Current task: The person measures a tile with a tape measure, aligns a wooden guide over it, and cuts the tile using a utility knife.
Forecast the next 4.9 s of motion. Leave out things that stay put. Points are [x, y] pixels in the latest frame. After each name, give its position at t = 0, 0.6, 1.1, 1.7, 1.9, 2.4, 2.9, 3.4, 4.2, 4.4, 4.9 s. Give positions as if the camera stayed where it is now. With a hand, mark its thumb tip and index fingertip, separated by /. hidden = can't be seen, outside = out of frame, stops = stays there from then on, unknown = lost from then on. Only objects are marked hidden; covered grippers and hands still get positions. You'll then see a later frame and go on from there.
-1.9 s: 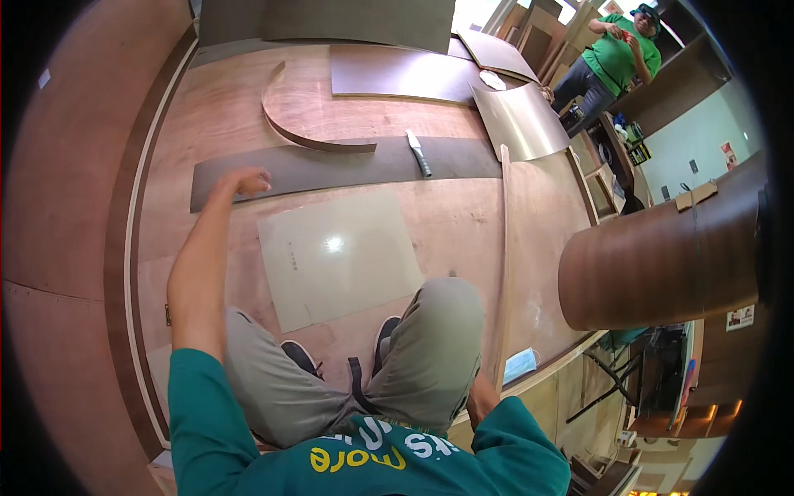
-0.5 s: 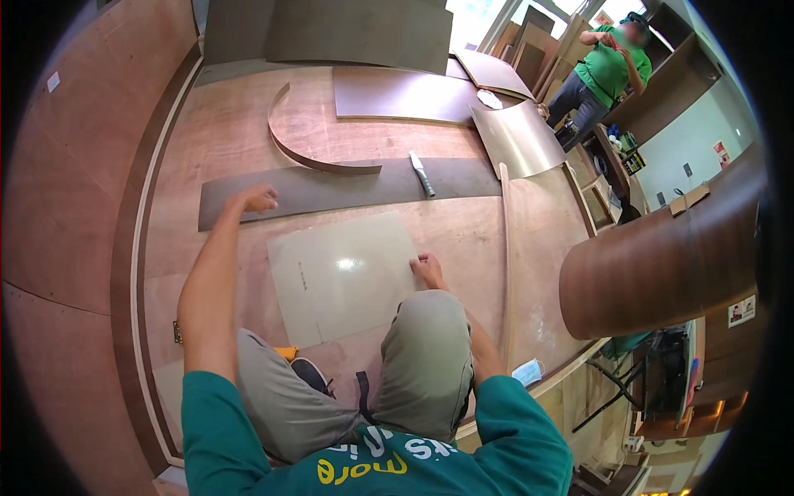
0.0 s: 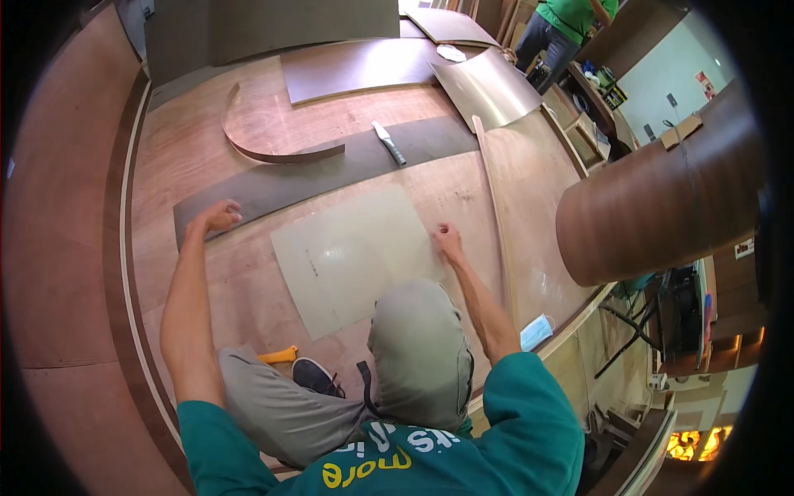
glossy beige square tile: [355, 257] [355, 257] [355, 257] [355, 257] [355, 257] [355, 257] [355, 257] [355, 257] [355, 257] [324, 255] [322, 272]
long wooden guide strip: [506, 229] [499, 234] [421, 243] [386, 257] [403, 242] [410, 225] [373, 214] [387, 225] [389, 209] [387, 216] [384, 248]
left hand: [237, 218]/[237, 207] [229, 221]/[228, 210] [238, 217]/[237, 206] [230, 219]/[229, 207] [224, 227]/[223, 218] [234, 229]/[233, 222] [238, 228]/[236, 220] [244, 229]/[243, 220] [256, 278]/[251, 266] [271, 277]/[257, 263] [265, 271]/[258, 258]
right hand: [434, 231]/[440, 226] [498, 254]/[511, 254] [439, 287]/[450, 282] [391, 278]/[401, 264] [403, 272]/[413, 259] [408, 261]/[419, 248] [391, 251]/[399, 236] [396, 265]/[407, 252] [397, 256]/[406, 244] [399, 254]/[409, 242] [410, 268]/[419, 253]

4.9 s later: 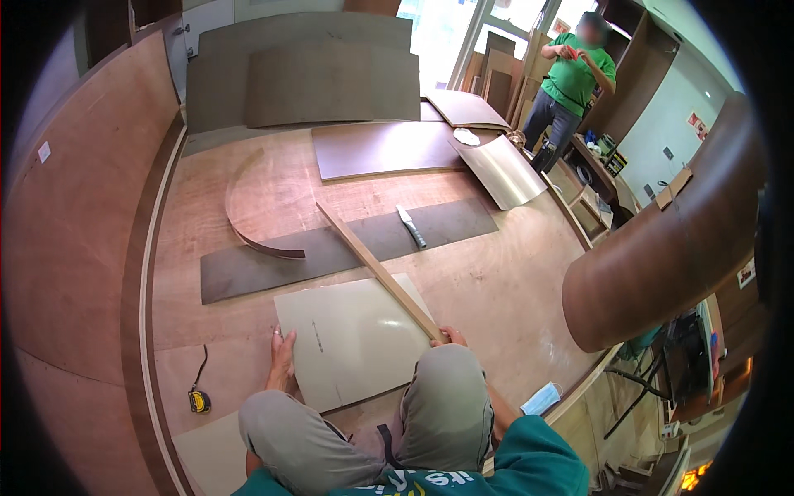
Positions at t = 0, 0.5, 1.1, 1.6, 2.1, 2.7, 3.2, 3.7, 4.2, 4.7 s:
glossy beige square tile: [355, 340] [335, 324] [341, 324] [359, 316] stops
long wooden guide strip: [422, 320] [405, 304] [404, 316] [405, 316] [409, 312] [404, 308] [405, 304] [413, 305] [409, 304] [406, 311]
left hand: [295, 333]/[288, 320] [280, 336]/[272, 326] [259, 327]/[251, 316] [327, 294]/[326, 281] [376, 297]/[351, 269] unknown
right hand: [433, 342]/[440, 329] [422, 331]/[430, 319] [417, 341]/[425, 327] [419, 343]/[425, 329] [421, 346]/[426, 330] stops

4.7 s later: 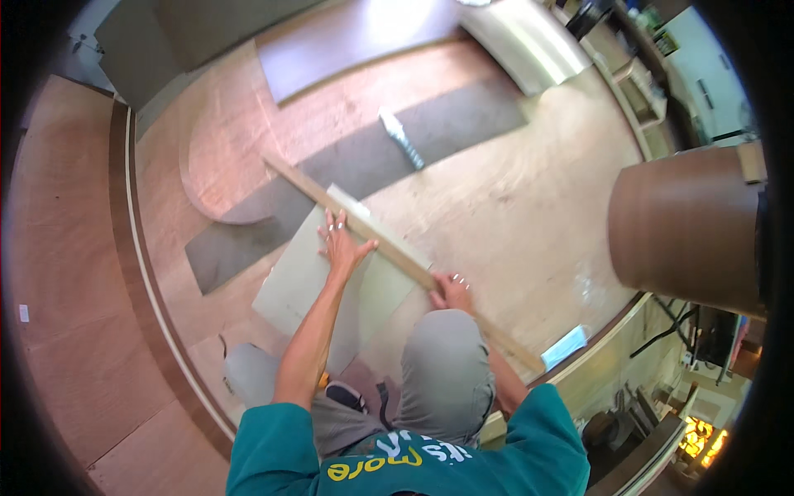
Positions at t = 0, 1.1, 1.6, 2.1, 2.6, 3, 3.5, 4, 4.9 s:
left hand: [374, 245]/[341, 212] [379, 237]/[347, 203] [379, 229]/[348, 196] [384, 236]/[351, 203] [376, 238]/[340, 205] [373, 242]/[338, 206] [368, 249]/[336, 217] [371, 242]/[343, 208] [380, 234]/[345, 199]
right hand: [434, 294]/[436, 274] [483, 474]/[497, 469] outside [649, 409]/[686, 382] [471, 382]/[449, 353] [492, 349]/[484, 342] [500, 282]/[494, 279] [516, 274]/[501, 260] [486, 297]/[466, 280]

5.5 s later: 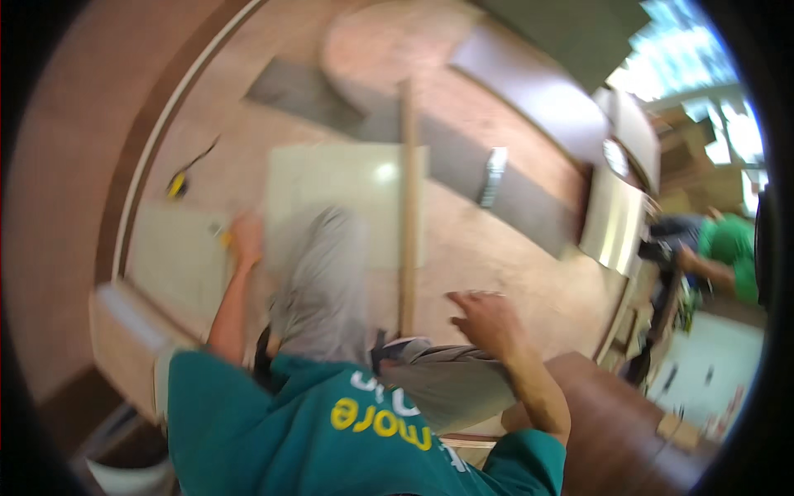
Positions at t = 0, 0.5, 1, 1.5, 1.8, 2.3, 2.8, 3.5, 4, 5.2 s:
yellow utility knife: [226, 237] [234, 234] [467, 230] [517, 219] [525, 228] [460, 194] [440, 169] [431, 163] [433, 195] [425, 290]
left hand: [252, 221]/[240, 214] [242, 227]/[237, 222] [453, 217]/[454, 182] [451, 225]/[449, 200] [422, 200]/[419, 168] [408, 207]/[416, 160] stops
right hand: [451, 319]/[451, 296] [448, 297]/[448, 276] [462, 219]/[459, 192] [502, 214]/[503, 211] [518, 227]/[514, 226] [446, 195]/[444, 196] [423, 180]/[426, 173] [413, 176]/[420, 172] [413, 208]/[423, 203] [417, 306]/[423, 295]

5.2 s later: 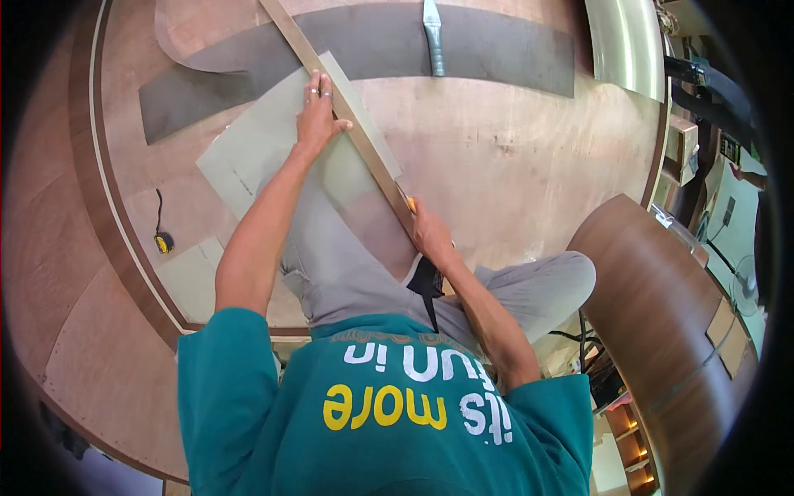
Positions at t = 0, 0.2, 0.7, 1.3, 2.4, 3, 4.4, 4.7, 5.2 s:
yellow utility knife: [411, 203] [416, 180] [346, 78] [339, 74] [375, 138] [404, 192] [340, 75] stops
right hand: [414, 217]/[417, 201] [419, 193]/[421, 177] [345, 87]/[352, 75] [337, 80]/[347, 76] [379, 151]/[384, 143] [407, 204]/[412, 195] [338, 82]/[348, 80] [334, 81]/[346, 81] [332, 84]/[346, 80]

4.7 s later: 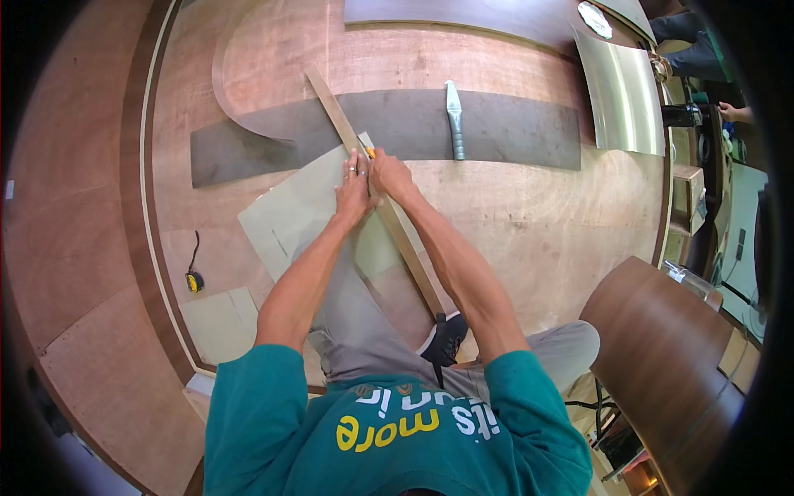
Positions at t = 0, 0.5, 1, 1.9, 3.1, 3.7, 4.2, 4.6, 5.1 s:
yellow utility knife: [372, 154] [371, 154] [395, 196] [420, 271] [459, 268] [459, 263] [459, 262] [423, 203] [378, 159]
right hand: [369, 159]/[379, 160] [367, 162]/[379, 158] [395, 204]/[404, 199] [425, 279]/[427, 274] [453, 278]/[459, 262] [456, 275]/[462, 261] [454, 271]/[460, 258] [420, 214]/[425, 202] [379, 170]/[383, 160]

